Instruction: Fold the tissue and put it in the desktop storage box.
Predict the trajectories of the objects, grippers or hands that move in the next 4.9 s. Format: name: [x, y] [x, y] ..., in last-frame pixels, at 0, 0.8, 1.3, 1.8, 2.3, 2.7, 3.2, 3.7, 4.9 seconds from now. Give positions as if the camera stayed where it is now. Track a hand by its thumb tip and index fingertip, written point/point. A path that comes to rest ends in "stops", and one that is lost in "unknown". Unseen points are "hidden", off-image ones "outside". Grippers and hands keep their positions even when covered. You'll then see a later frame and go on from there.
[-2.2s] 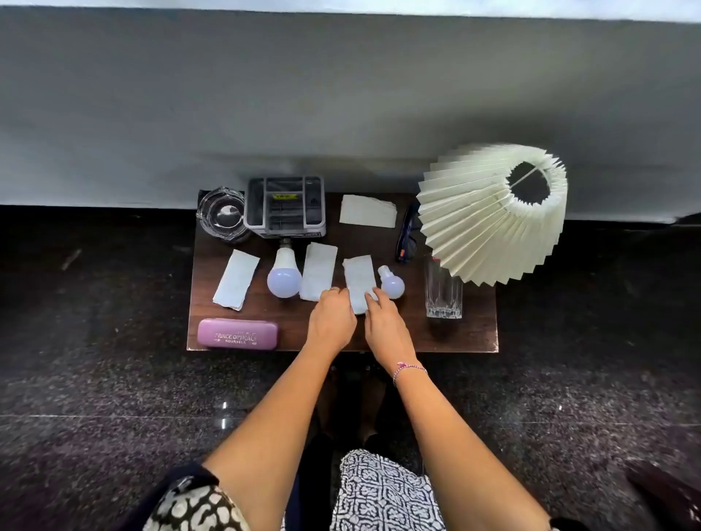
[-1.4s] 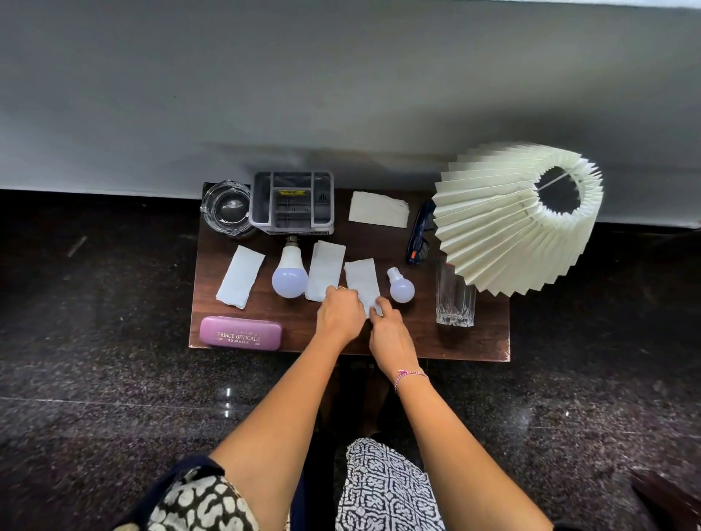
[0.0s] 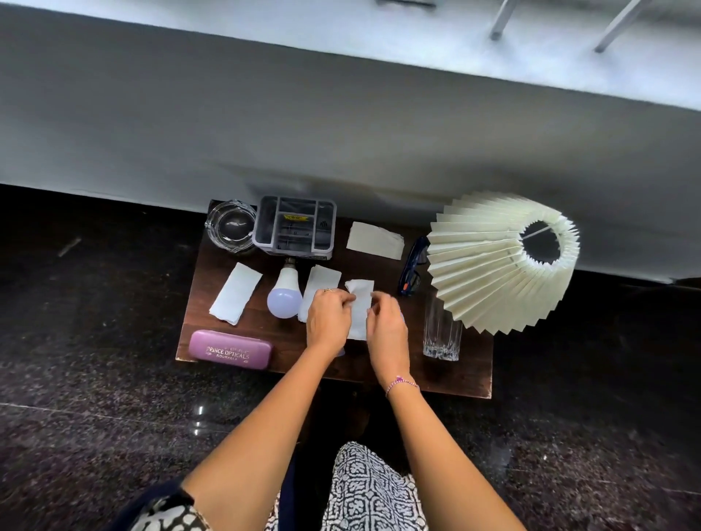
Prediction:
white folded tissue: [359, 308] [321, 239] [295, 202] [298, 202] [302, 201] [292, 196] stops
white folded tissue: [319, 285] [319, 285] [319, 285] [319, 285] [319, 285] [319, 285] [319, 285] [319, 285] [319, 302]
left hand: [346, 298]/[350, 291] [318, 251]/[294, 207] [277, 203]/[280, 195] [275, 206]/[280, 197] [275, 205]/[284, 194] [274, 195]/[271, 191] [279, 203]/[276, 189] [294, 242]/[294, 240] [316, 291]/[320, 269]
right hand: [370, 309]/[372, 294] [337, 239]/[339, 240] [311, 207]/[308, 202] [315, 204]/[316, 201] [316, 206]/[316, 198] [305, 200]/[307, 198] [311, 206]/[313, 201] [332, 222]/[327, 214] [344, 296]/[335, 288]

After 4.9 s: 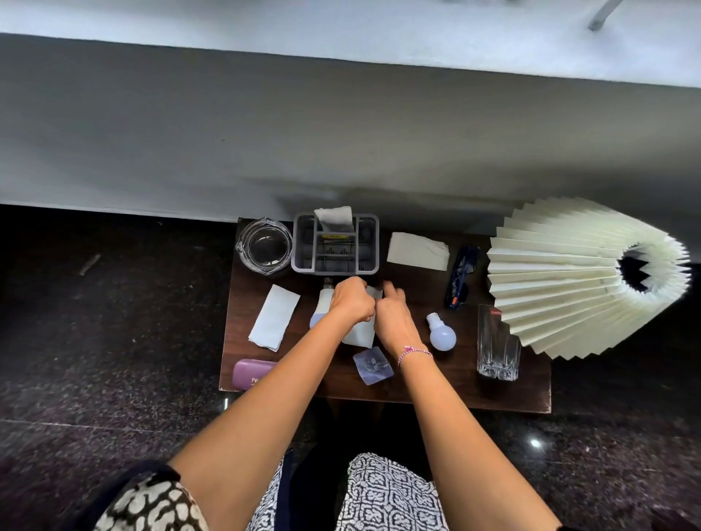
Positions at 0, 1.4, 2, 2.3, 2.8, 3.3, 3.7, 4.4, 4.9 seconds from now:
white folded tissue: [365, 323] [389, 284] [379, 253] [376, 241] [366, 241] [373, 245] stops
left hand: [362, 314]/[361, 287] [377, 291]/[381, 281] [366, 258]/[379, 257] [360, 245]/[375, 257] [356, 241]/[370, 253] [361, 244]/[369, 247] [419, 247]/[417, 234] [429, 239]/[427, 257] [417, 239]/[412, 255]
right hand: [390, 316]/[378, 306] [418, 269]/[380, 277] [421, 241]/[363, 245] [406, 230]/[357, 241] [395, 230]/[357, 241] [416, 242]/[392, 244] [455, 252]/[434, 249] [444, 247]/[450, 243] [431, 261]/[431, 248]

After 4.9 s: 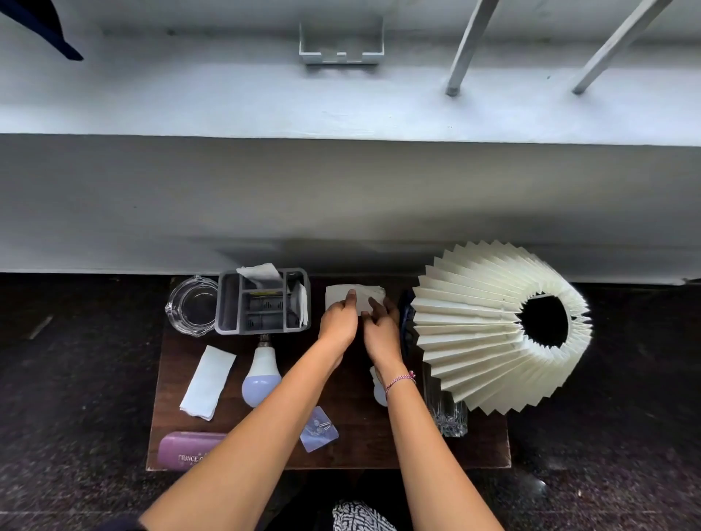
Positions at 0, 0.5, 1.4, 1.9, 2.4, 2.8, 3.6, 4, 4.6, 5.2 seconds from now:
white folded tissue: [355, 297] [347, 297] [347, 344] [293, 366] [266, 338] [261, 305] [274, 306] [271, 318] [259, 328] [272, 327]
left hand: [350, 289]/[351, 304] [349, 292]/[355, 308] [321, 348]/[334, 350] [272, 371]/[262, 362] [243, 344]/[234, 339] [228, 311]/[226, 306] [246, 314]/[246, 300] [244, 324]/[249, 310] [201, 343]/[196, 329] [193, 376]/[192, 365]
right hand: [366, 311]/[369, 296] [359, 318]/[359, 307] [341, 349]/[347, 346] [295, 388]/[288, 390] [244, 359]/[269, 325] [263, 313]/[260, 302] [270, 308]/[270, 298] [272, 326]/[269, 318] [244, 343]/[230, 335] [205, 388]/[209, 370]

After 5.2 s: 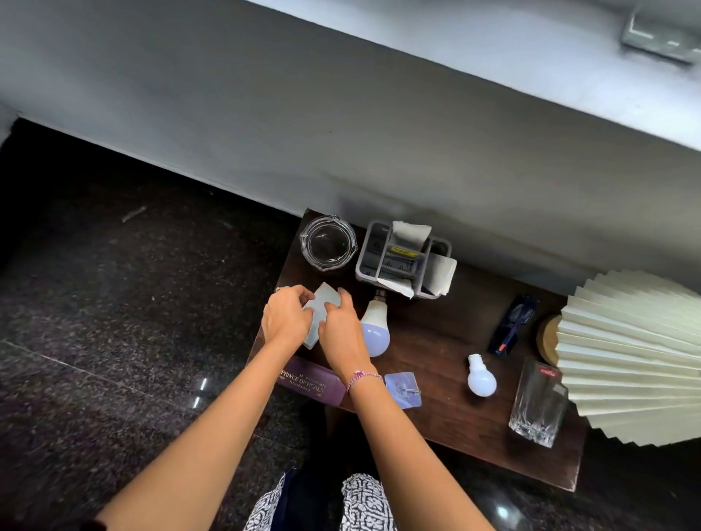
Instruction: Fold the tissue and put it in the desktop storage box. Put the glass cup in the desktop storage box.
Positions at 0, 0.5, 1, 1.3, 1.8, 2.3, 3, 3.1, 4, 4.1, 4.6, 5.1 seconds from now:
white folded tissue: [319, 311] [322, 309] [328, 303] [343, 292] [363, 266] [374, 242] [378, 241] [377, 241] [371, 243] stops
left hand: [311, 305]/[311, 295] [315, 306]/[314, 290] [326, 294]/[322, 293] [337, 287]/[333, 287] [351, 262]/[362, 278] [354, 229]/[377, 243] [358, 225]/[377, 235] [356, 227]/[374, 234] [379, 283]/[398, 277] [393, 294]/[412, 289] [456, 362]/[470, 358] [508, 391]/[522, 389]
right hand: [326, 320]/[327, 304] [324, 322]/[326, 311] [337, 306]/[331, 297] [351, 308]/[343, 301] [384, 264]/[348, 266] [407, 252]/[372, 238] [403, 246]/[376, 234] [404, 247]/[379, 235] [466, 299]/[421, 275] [481, 312]/[430, 284] [546, 385]/[495, 361] [555, 438]/[545, 417]

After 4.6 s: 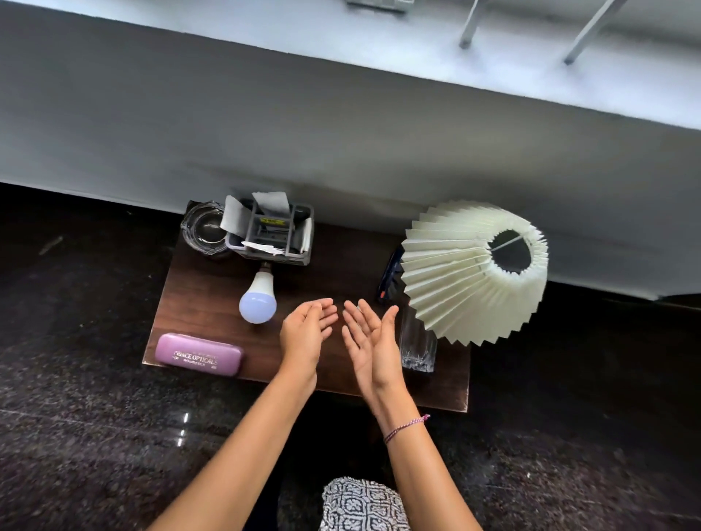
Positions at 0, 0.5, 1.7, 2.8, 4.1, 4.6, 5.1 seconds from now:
clear glass cup: [417, 342] [417, 342] [419, 348] [373, 383] [192, 262] [191, 218] [202, 214]
left hand: [317, 306]/[332, 301] [377, 326]/[391, 323] [403, 328]/[399, 325] [346, 361]/[352, 375] [163, 241]/[164, 256] [161, 204]/[163, 214] [174, 200]/[175, 210]
right hand: [389, 307]/[356, 300] [418, 358]/[409, 342] [435, 344]/[437, 342] [374, 399]/[383, 384] [187, 240]/[200, 269] [192, 206]/[201, 205] [203, 201]/[214, 202]

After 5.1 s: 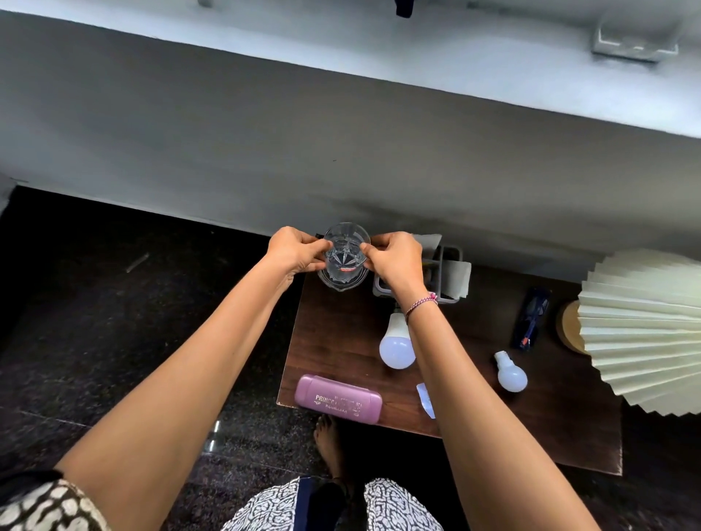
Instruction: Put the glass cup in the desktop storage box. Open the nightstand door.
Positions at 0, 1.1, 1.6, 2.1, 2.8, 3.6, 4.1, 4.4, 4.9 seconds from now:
left hand: [332, 242]/[324, 249] [331, 247]/[323, 248] [311, 245]/[318, 253] [303, 297]/[318, 295] [426, 434]/[434, 435] [421, 455]/[436, 466] [423, 441]/[429, 464] [424, 461]/[417, 486] [420, 456]/[386, 462]
right hand: [361, 243]/[364, 243] [357, 250]/[361, 249] [364, 252]/[367, 253] [393, 293]/[390, 281] [507, 452]/[498, 432] [458, 451]/[457, 440] [448, 450]/[444, 446] [460, 468]/[463, 474] [454, 464]/[482, 466]

